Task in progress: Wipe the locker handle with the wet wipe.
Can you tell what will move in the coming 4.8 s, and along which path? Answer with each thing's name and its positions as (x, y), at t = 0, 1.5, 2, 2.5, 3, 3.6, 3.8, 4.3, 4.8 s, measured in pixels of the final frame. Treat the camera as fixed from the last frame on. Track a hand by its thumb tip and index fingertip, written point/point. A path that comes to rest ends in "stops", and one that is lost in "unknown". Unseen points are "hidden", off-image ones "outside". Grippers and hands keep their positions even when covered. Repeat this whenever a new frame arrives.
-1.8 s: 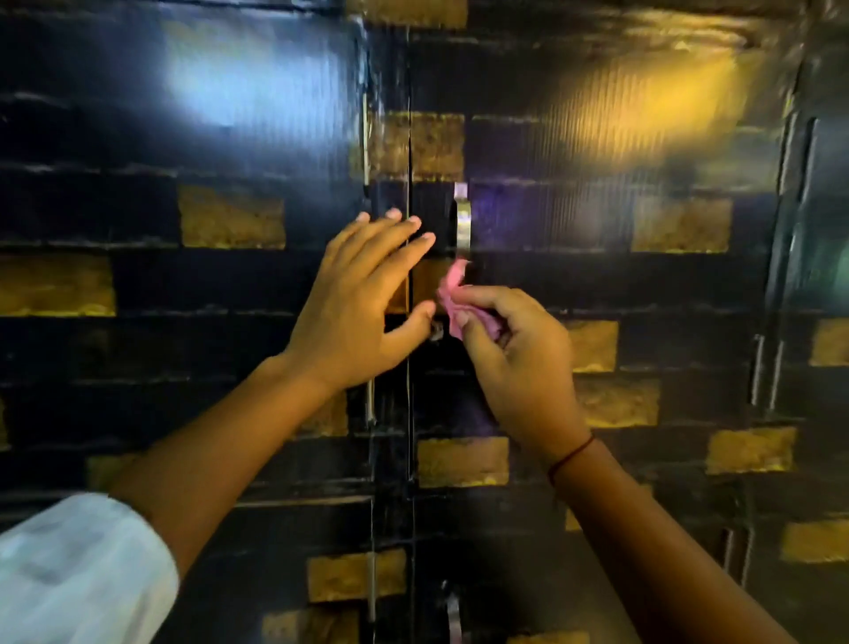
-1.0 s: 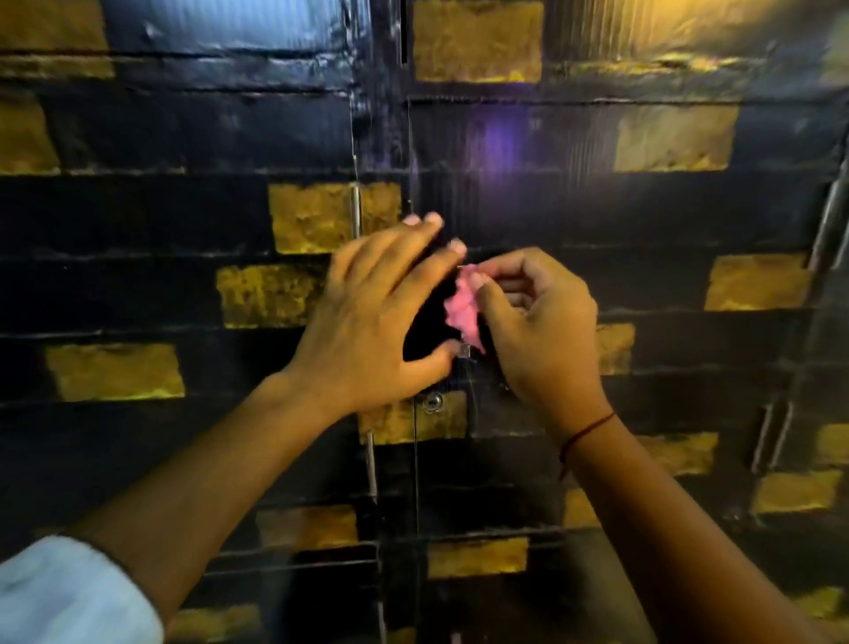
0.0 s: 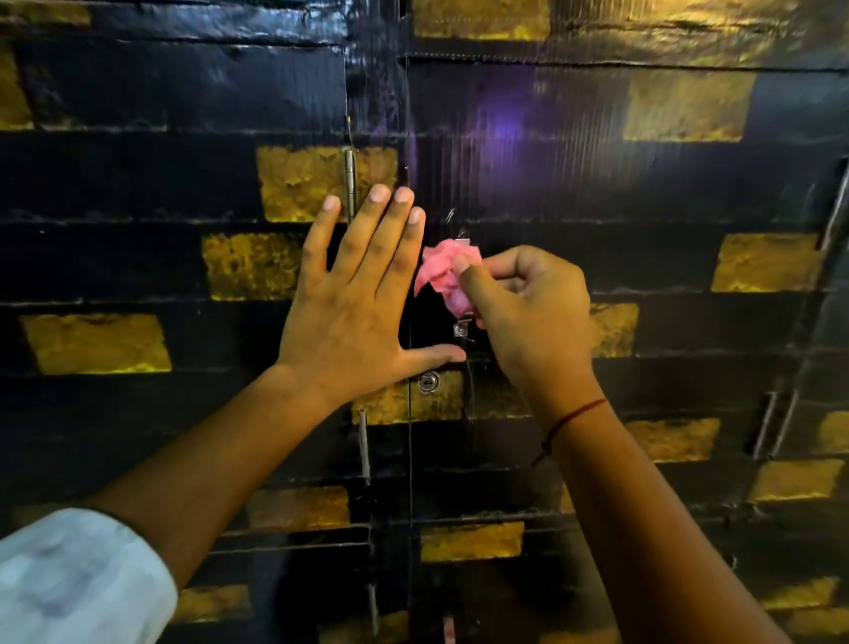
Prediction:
pink wet wipe: (447, 271) (465, 627) (440, 634) outside outside outside (460, 642) outside outside
left hand: (463, 341)/(403, 198) (447, 624)/(454, 602) outside/(422, 576) outside/(422, 574) outside/(430, 590) outside/(429, 586) outside/(428, 587) stops
right hand: (461, 256)/(468, 279) (467, 631)/(464, 603) (449, 623)/(452, 630) outside outside outside outside/(465, 634) outside outside

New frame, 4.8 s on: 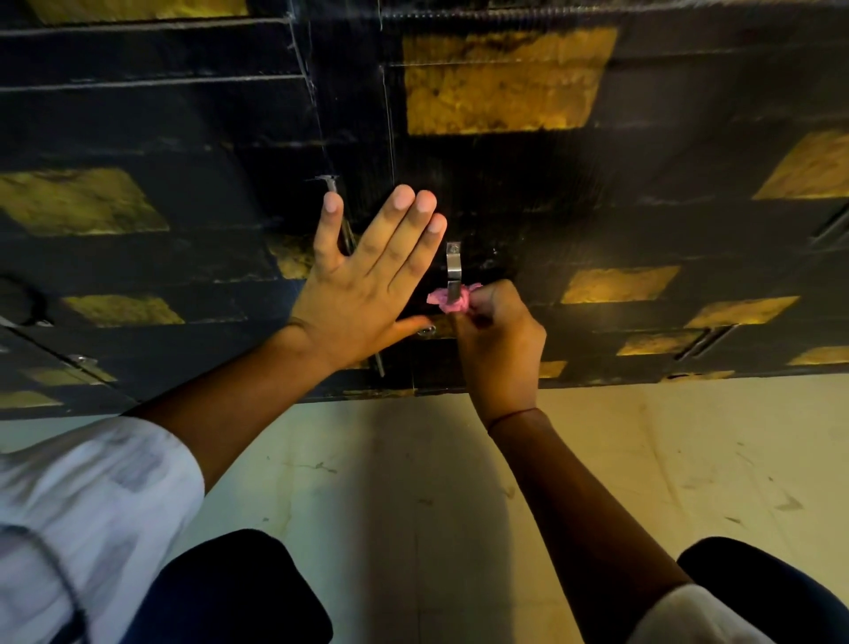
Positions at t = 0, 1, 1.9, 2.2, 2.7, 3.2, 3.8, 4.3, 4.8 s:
pink wet wipe: (452, 299) (479, 261) (460, 299) outside hidden hidden hidden hidden hidden
left hand: (430, 307)/(426, 203) (427, 300)/(435, 213) (421, 281)/(446, 202) outside unknown
right hand: (453, 304)/(461, 303) (485, 269)/(487, 260) (461, 300)/(460, 292) outside unknown

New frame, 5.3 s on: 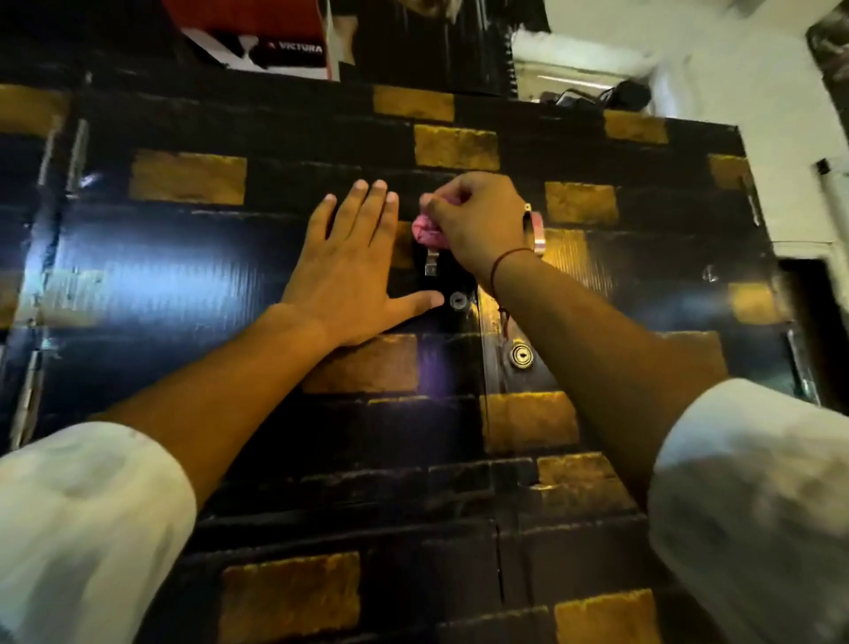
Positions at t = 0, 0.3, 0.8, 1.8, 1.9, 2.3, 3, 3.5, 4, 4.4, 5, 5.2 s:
pink wet wipe: (427, 231) (427, 222) (427, 223) (420, 210) (425, 214) (408, 230) (434, 225) (427, 248) (514, 200) (538, 206) (538, 231) (541, 252)
left hand: (440, 292)/(388, 195) (445, 298)/(390, 199) (442, 303)/(391, 201) (442, 304)/(387, 202) (443, 305)/(380, 201) (440, 326)/(371, 211) (439, 341)/(383, 219) (450, 328)/(392, 213) (473, 320)/(419, 200) (549, 300)/(494, 194) (544, 308)/(485, 210) (543, 309)/(485, 211)
right hand: (431, 199)/(432, 208) (430, 194)/(438, 199) (430, 193)/(435, 198) (424, 198)/(416, 202) (420, 191)/(416, 195) (417, 260)/(402, 247) (444, 223)/(429, 207) (428, 241)/(429, 232) (499, 203)/(507, 175) (538, 180)/(532, 204) (531, 213)/(532, 225) (529, 228)/(530, 253)

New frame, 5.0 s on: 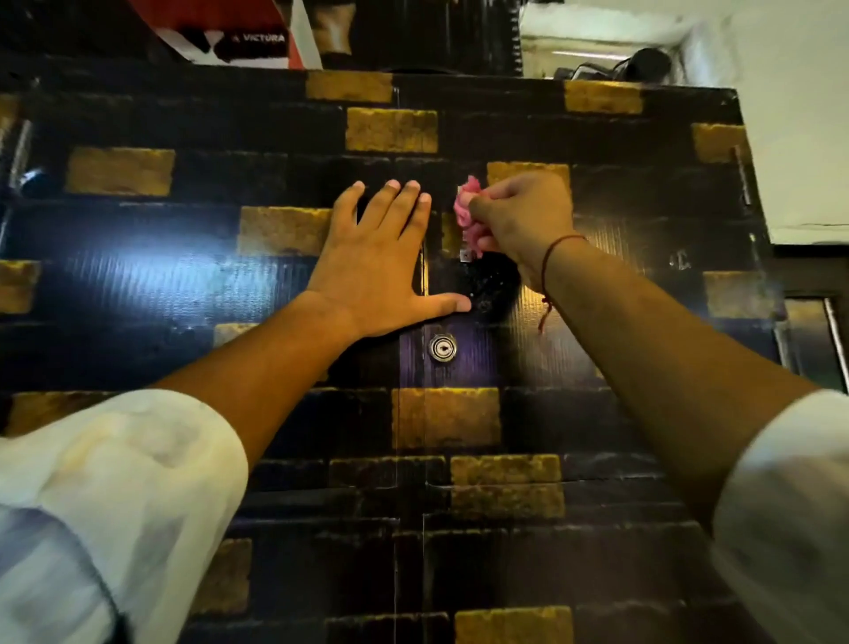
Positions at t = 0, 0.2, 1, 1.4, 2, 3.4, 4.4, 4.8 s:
pink wet wipe: (470, 216) (471, 239) (476, 242) (445, 207) (443, 244) (391, 270) outside outside
left hand: (468, 298)/(416, 195) (467, 300)/(416, 196) (467, 297)/(416, 196) (467, 298)/(415, 199) (454, 325)/(413, 211) (383, 349)/(350, 224) outside outside
right hand: (459, 197)/(463, 210) (457, 213)/(459, 240) (474, 233)/(477, 249) (465, 203)/(452, 201) (461, 257)/(448, 248) (418, 274)/(391, 262) outside outside

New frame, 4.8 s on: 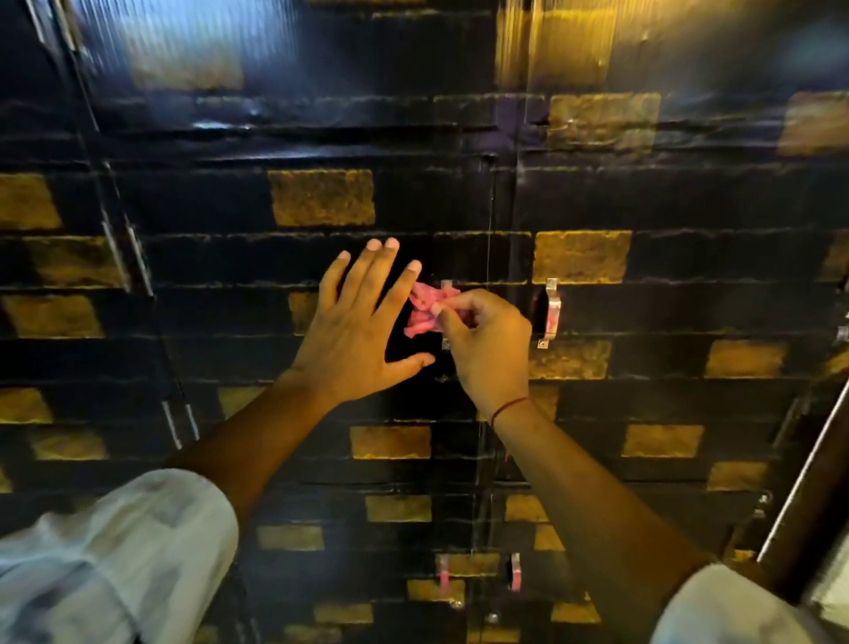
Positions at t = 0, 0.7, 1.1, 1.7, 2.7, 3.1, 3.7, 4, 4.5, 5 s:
pink wet wipe: (428, 307) (432, 342) (435, 349) (433, 298) (446, 321) (441, 324) (430, 294) (436, 321) (438, 337) (561, 303)
left hand: (427, 350)/(409, 263) (430, 351)/(400, 261) (432, 356)/(398, 262) (427, 355)/(401, 261) (428, 354)/(400, 261) (428, 354)/(401, 261) (427, 354)/(399, 261) (429, 355)/(396, 262) (412, 342)/(398, 264) (551, 299)/(539, 286)
right hand: (440, 307)/(439, 311) (439, 340)/(449, 340) (448, 342)/(449, 342) (444, 312)/(433, 284) (465, 324)/(452, 307) (466, 317)/(463, 314) (435, 303)/(424, 295) (443, 364)/(429, 324) (450, 356)/(431, 345) (576, 308)/(567, 296)

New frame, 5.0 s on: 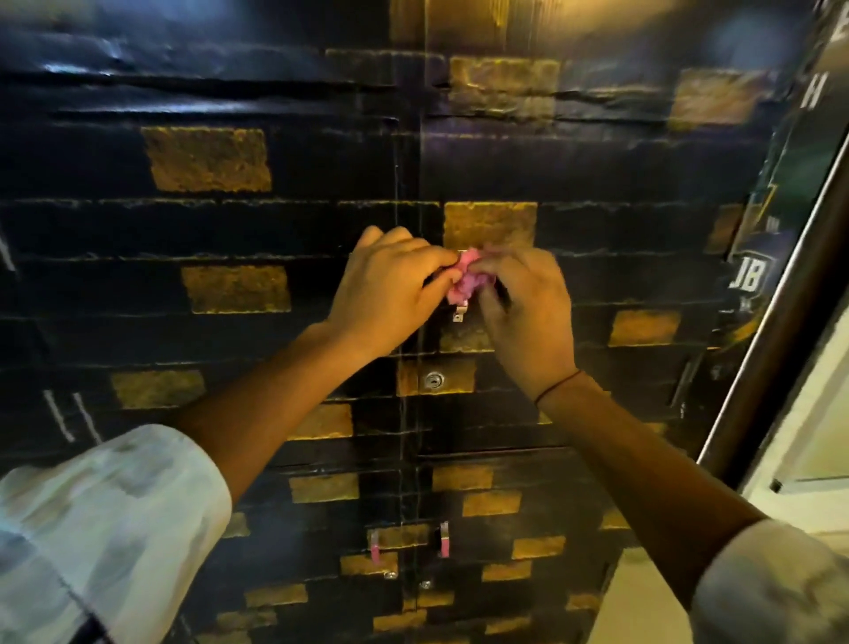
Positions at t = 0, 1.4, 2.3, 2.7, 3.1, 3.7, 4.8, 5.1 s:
pink wet wipe: (467, 275) (454, 307) (426, 294) (428, 281) (454, 280) (472, 307) (386, 400) (386, 505)
left hand: (455, 271)/(448, 258) (441, 333)/(435, 224) (425, 332)/(401, 229) (426, 334)/(402, 229) (422, 334)/(402, 231) (432, 339)/(420, 241) (376, 397)/(375, 388) (377, 496)/(381, 496)
right hand: (481, 280)/(472, 268) (457, 300)/(468, 301) (458, 322)/(446, 290) (455, 313)/(447, 276) (473, 291)/(466, 285) (477, 318)/(480, 316) (397, 404)/(384, 393) (394, 498)/(383, 507)

